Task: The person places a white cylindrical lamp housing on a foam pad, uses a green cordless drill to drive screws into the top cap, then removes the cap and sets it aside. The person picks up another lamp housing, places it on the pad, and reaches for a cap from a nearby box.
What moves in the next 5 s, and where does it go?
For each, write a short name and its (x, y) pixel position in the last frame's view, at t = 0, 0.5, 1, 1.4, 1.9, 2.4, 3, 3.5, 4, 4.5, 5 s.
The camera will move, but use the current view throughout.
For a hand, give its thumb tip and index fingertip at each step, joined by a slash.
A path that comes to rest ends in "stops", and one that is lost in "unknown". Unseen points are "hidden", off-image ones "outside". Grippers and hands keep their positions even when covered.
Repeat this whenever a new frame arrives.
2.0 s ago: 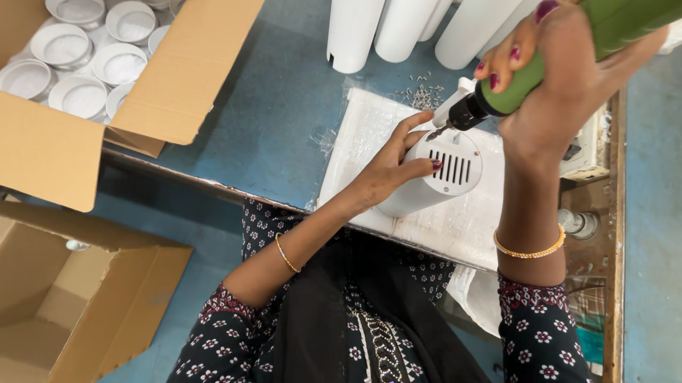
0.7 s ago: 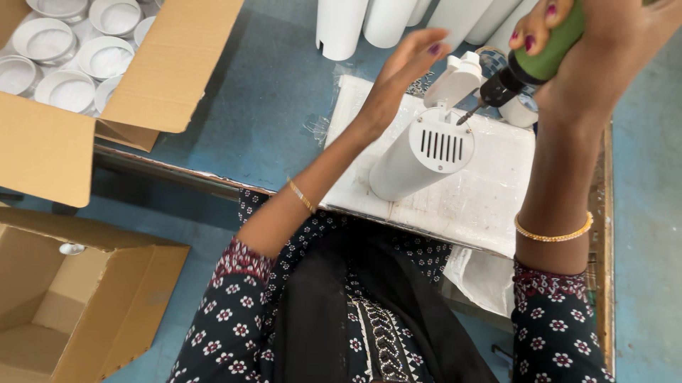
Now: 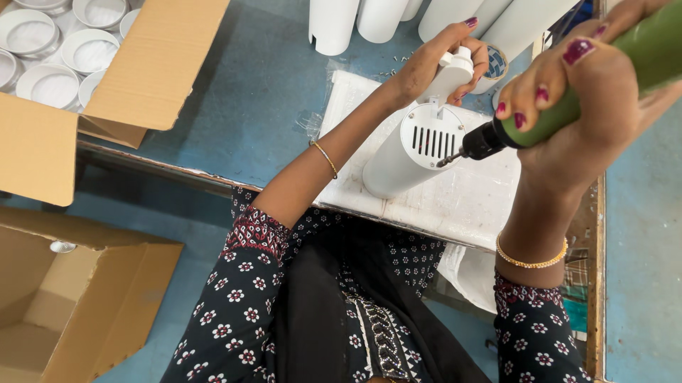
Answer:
green electric screwdriver: (575, 96) (569, 98) (560, 99) (551, 87) (584, 56) (561, 56) (537, 33) (493, 37) (535, 13) (632, 87) outside
white vented cap with bracket: (434, 136) (432, 135) (431, 136) (429, 134) (433, 132) (432, 132) (435, 126) (435, 129) (431, 122) (457, 88) (442, 52)
left hand: (471, 25)/(468, 81) (463, 29)/(463, 79) (461, 30)/(465, 78) (461, 30)/(465, 76) (459, 32)/(464, 76) (459, 31)/(463, 77) (460, 27)/(459, 65) (456, 27)/(465, 66) (455, 31)/(458, 68) outside/(483, 24) outside
right hand: (587, 52)/(598, 41) (576, 62)/(594, 42) (546, 74)/(580, 54) (550, 55)/(584, 37) outside/(602, 45) outside/(600, 3) outside outside outside (677, 46)/(670, 50) (582, 29)/(575, 29)

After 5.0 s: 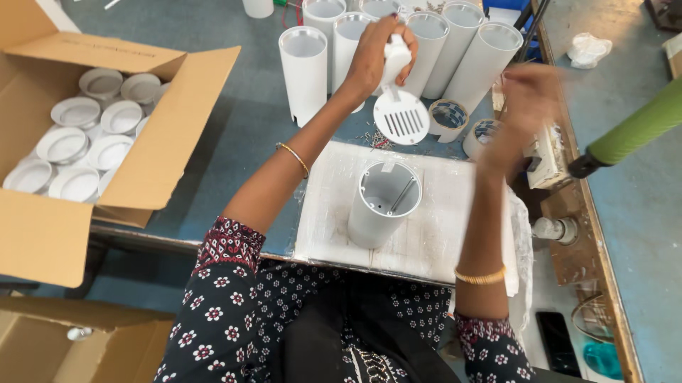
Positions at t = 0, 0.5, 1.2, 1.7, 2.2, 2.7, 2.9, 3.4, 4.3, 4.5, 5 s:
white cylindrical lamp housing: (382, 206) (382, 206) (382, 206) (382, 206) (382, 206) (382, 206) (382, 206) (382, 206) (382, 206) (382, 206) (340, 200)
white vented cap with bracket: (401, 115) (391, 126) (389, 129) (385, 123) (327, 123) (260, 123) (253, 116) (252, 92) hidden hidden hidden
left hand: (390, 19)/(406, 58) (421, 68)/(396, 90) (380, 101)/(376, 103) (393, 72)/(386, 73) unknown
right hand: (510, 83)/(505, 83) (404, 104)/(374, 105) (399, 113)/(380, 107) (402, 104)/(405, 121) (388, 129)/(385, 121) (392, 131)/(391, 125) (392, 130)/(390, 126) (389, 131)/(388, 127) (404, 117)/(400, 116) (424, 119)/(419, 119) (402, 238)/(389, 233)

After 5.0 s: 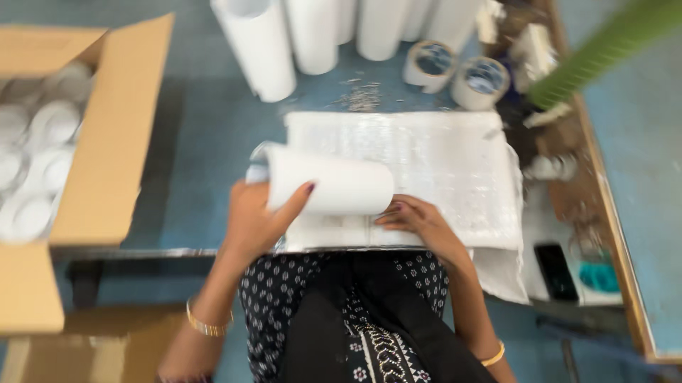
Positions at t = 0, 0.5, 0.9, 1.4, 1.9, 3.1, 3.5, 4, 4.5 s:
white cylindrical lamp housing: (325, 183) (318, 214) (326, 205) (332, 208) (338, 210) (378, 198) (369, 190) (351, 207) (346, 210)
left hand: (310, 192)/(298, 199) (296, 218)/(291, 218) (289, 200)/(295, 204) (294, 203)/(298, 208) (298, 208)/(301, 221) (323, 198)/(333, 197) (317, 195)/(326, 199) (304, 201)/(307, 221) (297, 204)/(301, 218)
right hand: (398, 206)/(384, 202) (381, 222)/(375, 210) (401, 209)/(407, 184) (407, 207)/(415, 192) (412, 208)/(423, 191) (422, 185)/(431, 171) (415, 185)/(418, 174) (401, 194)/(407, 182) (398, 196)/(411, 180)

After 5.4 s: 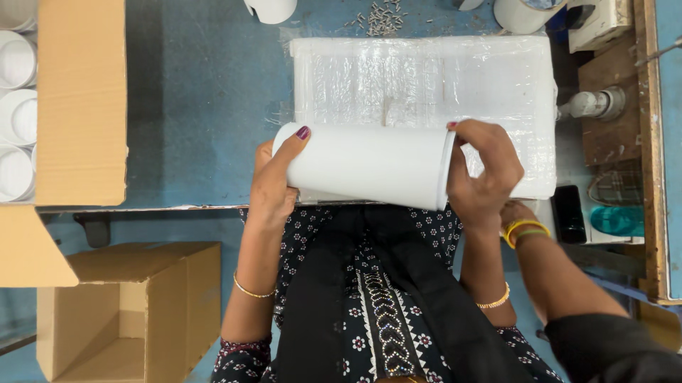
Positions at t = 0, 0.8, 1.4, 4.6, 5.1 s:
white cylindrical lamp housing: (362, 165) (343, 160) (340, 111) (395, 99) (395, 99)
white threaded ring: (447, 168) (423, 158) (509, 139) hidden hidden
left hand: (301, 134)/(315, 143) (285, 129)/(303, 138) (359, 125)/(325, 141) unknown
right hand: (451, 141)/(456, 127) (415, 198)/(418, 128) (508, 172)/(533, 105) (357, 156)/(348, 152) (385, 160)/(376, 157)

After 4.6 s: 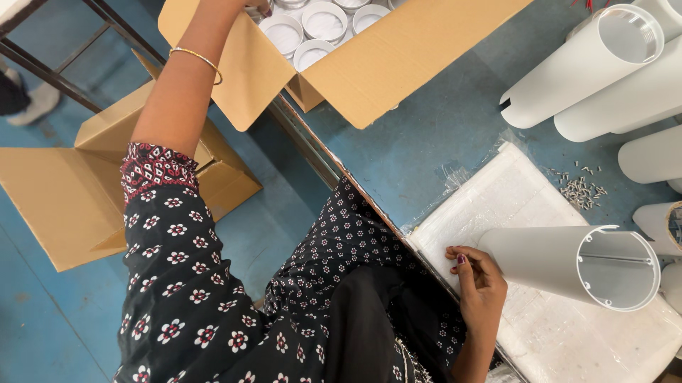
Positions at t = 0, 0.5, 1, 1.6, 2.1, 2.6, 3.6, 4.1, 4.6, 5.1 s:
white cylindrical lamp housing: (565, 263) (565, 263) (572, 263) (440, 221) (466, 273) (483, 282) (497, 256) (464, 146) (491, 51) (511, 36)
small off-white scrap of tape: hidden hidden hidden (446, 238) hidden hidden (595, 349) (570, 298) (549, 289) (540, 286)
right hand: (461, 257)/(456, 247) (482, 283)/(477, 274) (523, 294)/(528, 284) (494, 288)/(503, 269) (529, 328)/(562, 334) (510, 321)/(524, 320) (593, 368)/(598, 369) (584, 315)/(584, 317) (563, 296)/(562, 300) (554, 292)/(553, 295)

